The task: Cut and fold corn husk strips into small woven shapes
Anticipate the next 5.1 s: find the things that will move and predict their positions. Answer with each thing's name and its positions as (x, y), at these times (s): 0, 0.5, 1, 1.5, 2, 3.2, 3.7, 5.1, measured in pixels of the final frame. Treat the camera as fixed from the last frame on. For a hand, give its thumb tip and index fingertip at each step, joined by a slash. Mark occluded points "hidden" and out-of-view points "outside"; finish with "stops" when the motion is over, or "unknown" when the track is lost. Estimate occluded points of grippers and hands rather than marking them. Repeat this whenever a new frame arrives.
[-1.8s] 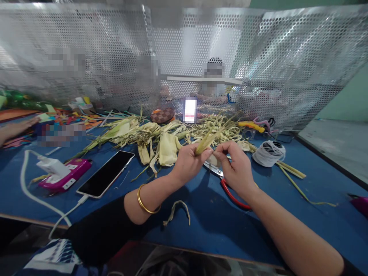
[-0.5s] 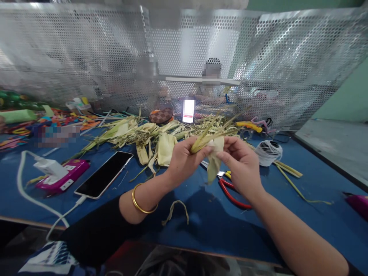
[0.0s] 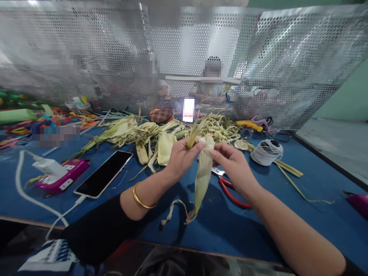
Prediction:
bunch of corn husk strips: (203, 157) (206, 164) (199, 154) (181, 138) (181, 143) (190, 143) (189, 142) (195, 160)
narrow corn husk strip: hidden hidden (219, 157) (245, 153) (326, 127) (205, 156) (204, 155) hidden
left hand: (206, 144)/(203, 151) (210, 150)/(204, 158) (202, 144)/(197, 152) (187, 138)/(186, 143) (183, 142)/(181, 147) (207, 147)/(197, 157) (205, 143)/(195, 155) (197, 141)/(199, 149)
right hand: (206, 153)/(208, 157) (213, 152)/(214, 157) (216, 154)/(214, 156) (259, 149)/(264, 151) (363, 115)/outside (207, 156)/(209, 157) (206, 155)/(211, 159) (197, 163)/(199, 171)

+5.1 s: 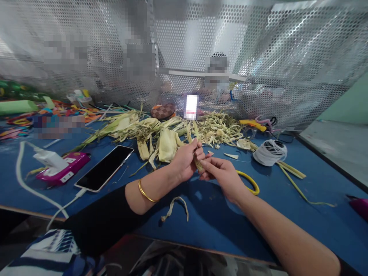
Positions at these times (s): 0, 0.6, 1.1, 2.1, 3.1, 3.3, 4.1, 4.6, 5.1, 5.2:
bunch of corn husk strips: (197, 157) (198, 153) (206, 146) (220, 153) (217, 154) (213, 155) (209, 158) (191, 164) (196, 164) (198, 164)
left hand: (200, 138)/(201, 146) (198, 140)/(202, 145) (209, 147)/(207, 158) (219, 160)/(217, 168) (212, 158)/(210, 170) (210, 158)/(206, 169) (209, 158)/(207, 169) (208, 154)/(209, 161) (198, 139)/(202, 139) (197, 139)/(201, 138)
right hand: (199, 160)/(200, 168) (200, 165)/(204, 171) (214, 151)/(212, 151) (216, 152)/(217, 157) (227, 140)/(230, 147) (224, 143)/(228, 150) (211, 153)/(214, 160) (227, 142)/(222, 146) (193, 165)/(189, 171) (193, 165)/(192, 172)

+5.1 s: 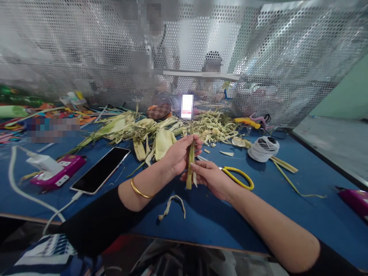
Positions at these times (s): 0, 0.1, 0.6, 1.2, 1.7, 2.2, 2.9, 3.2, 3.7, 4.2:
bunch of corn husk strips: (191, 163) (194, 163) (192, 159) (185, 158) (184, 161) (177, 168) (174, 174) (174, 173) (177, 178) (178, 173)
spool of white thread: (263, 150) (263, 150) (263, 150) (263, 150) (263, 150) (263, 150) (263, 150) (263, 150) (249, 152) (240, 151)
length of white thread: hidden hidden hidden hidden hidden hidden hidden hidden (206, 160) (210, 151)
left hand: (193, 138)/(197, 138) (192, 138)/(196, 137) (190, 141)/(190, 140) (184, 136)/(183, 137) (184, 139)/(182, 138) (188, 139)/(187, 140) (196, 148)/(194, 151) (196, 150)/(195, 152) (201, 160)/(201, 163) (196, 154)/(195, 155)
right hand: (188, 163)/(185, 170) (188, 164)/(188, 170) (190, 160)/(193, 174) (189, 171)/(190, 179) (186, 174)/(190, 179) (231, 159)/(229, 160) (240, 153)/(240, 157) (239, 154)/(239, 156) (195, 175)/(194, 176) (230, 142)/(246, 137)

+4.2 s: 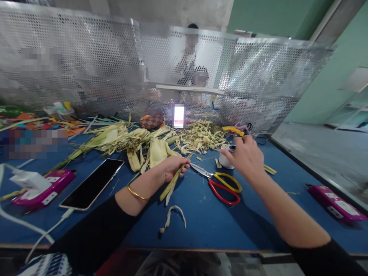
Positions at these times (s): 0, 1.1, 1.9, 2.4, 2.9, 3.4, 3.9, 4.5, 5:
bunch of corn husk strips: (173, 182) (171, 181) (171, 182) (172, 179) (178, 182) (174, 183) (185, 175) (199, 160) (200, 180)
red and yellow scissors: (217, 181) (238, 198) (225, 179) (230, 185) (233, 183) stops
spool of white thread: (228, 158) (241, 157) stops
length of white thread: (202, 159) (201, 161) (194, 161) (193, 162) (199, 162) (204, 159) (206, 160) (202, 162) (204, 172)
left hand: (189, 163)/(189, 164) (188, 161)/(187, 163) (187, 160)/(188, 163) (195, 158)/(192, 162) (197, 159)/(197, 164) (196, 162)/(197, 168) (200, 170)/(199, 177) (199, 161)/(200, 169) (196, 179)/(199, 186)
right hand: (219, 150)/(233, 145) (241, 203)/(232, 188) (216, 174)/(218, 177) (215, 172)/(213, 169) (199, 165)/(200, 167) (211, 154)/(212, 158) (213, 153)/(212, 158) (204, 161)/(207, 166) (205, 163)/(206, 169)

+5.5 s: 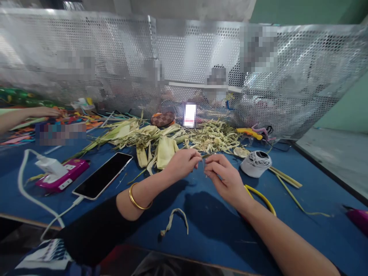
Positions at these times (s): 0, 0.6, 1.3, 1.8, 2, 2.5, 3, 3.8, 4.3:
bunch of corn husk strips: (201, 158) (203, 161) (204, 157) (205, 171) (214, 179) (203, 170) (208, 160) (204, 174) (201, 173)
length of white thread: (204, 162) (203, 167) (207, 161) (207, 172) (223, 178) (204, 171) (209, 162) (206, 175) (213, 168)
left hand: (200, 159)/(197, 168) (200, 162)/(200, 167) (203, 154)/(201, 161) (199, 173)/(200, 178) (213, 178)/(212, 182) (200, 170)/(200, 177) (209, 159)/(207, 163) (201, 177)/(198, 185) (215, 168)/(211, 173)
right hand: (208, 171)/(206, 177) (206, 179)/(204, 188) (215, 160)/(216, 165) (210, 173)/(212, 181) (223, 160)/(227, 167) (206, 174)/(209, 183) (219, 160)/(219, 162) (210, 176)/(210, 184) (215, 163)/(219, 165)

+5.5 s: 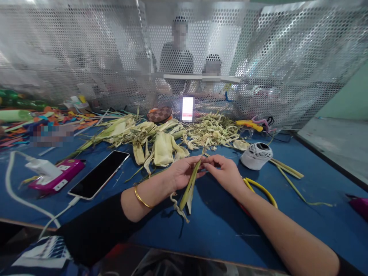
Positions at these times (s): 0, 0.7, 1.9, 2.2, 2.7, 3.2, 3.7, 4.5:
bunch of corn husk strips: (191, 184) (185, 193) (188, 189) (196, 194) (200, 198) (201, 207) stops
length of white thread: (202, 161) (205, 163) (205, 164) (206, 163) (206, 163) (206, 166) (206, 167) (213, 161)
left hand: (202, 157)/(204, 159) (203, 166)/(204, 160) (202, 164)/(203, 166) (205, 161)/(204, 165) (206, 162)/(204, 165) (209, 169)/(206, 175) (211, 174)/(207, 179) (210, 167)/(209, 173)
right hand: (204, 164)/(204, 166) (205, 164)/(210, 170) (208, 165)/(207, 170) (208, 164)/(209, 170) (208, 165)/(210, 171) (207, 164)/(210, 168) (206, 164)/(210, 168) (217, 152)/(220, 160)

